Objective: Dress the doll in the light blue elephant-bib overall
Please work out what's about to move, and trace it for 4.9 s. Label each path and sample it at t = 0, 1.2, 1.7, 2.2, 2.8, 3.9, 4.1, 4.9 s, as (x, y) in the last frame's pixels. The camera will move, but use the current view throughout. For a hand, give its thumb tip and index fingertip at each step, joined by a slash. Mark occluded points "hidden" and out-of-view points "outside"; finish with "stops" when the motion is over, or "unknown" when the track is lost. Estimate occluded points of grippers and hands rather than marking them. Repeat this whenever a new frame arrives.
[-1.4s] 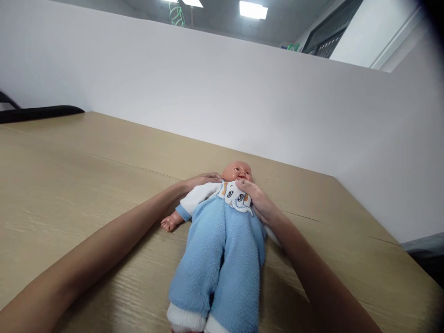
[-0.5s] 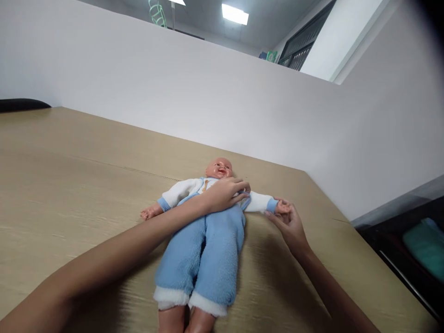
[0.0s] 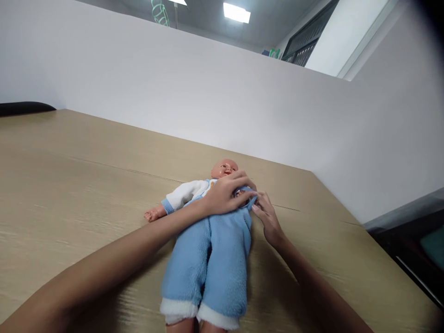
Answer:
left hand: (256, 193)/(255, 193) (243, 190)/(240, 189) (237, 188)/(241, 185) (240, 190)/(242, 189) (242, 192)/(242, 187) (196, 201)/(191, 209) (195, 204)/(195, 207) (195, 200)/(194, 203)

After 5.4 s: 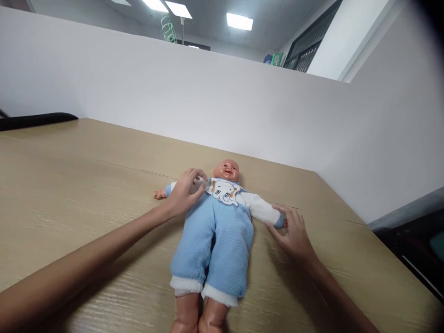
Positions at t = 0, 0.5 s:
left hand: (208, 184)/(208, 182) (254, 213)/(261, 198)
right hand: (268, 221)/(272, 210) (271, 219)/(280, 204)

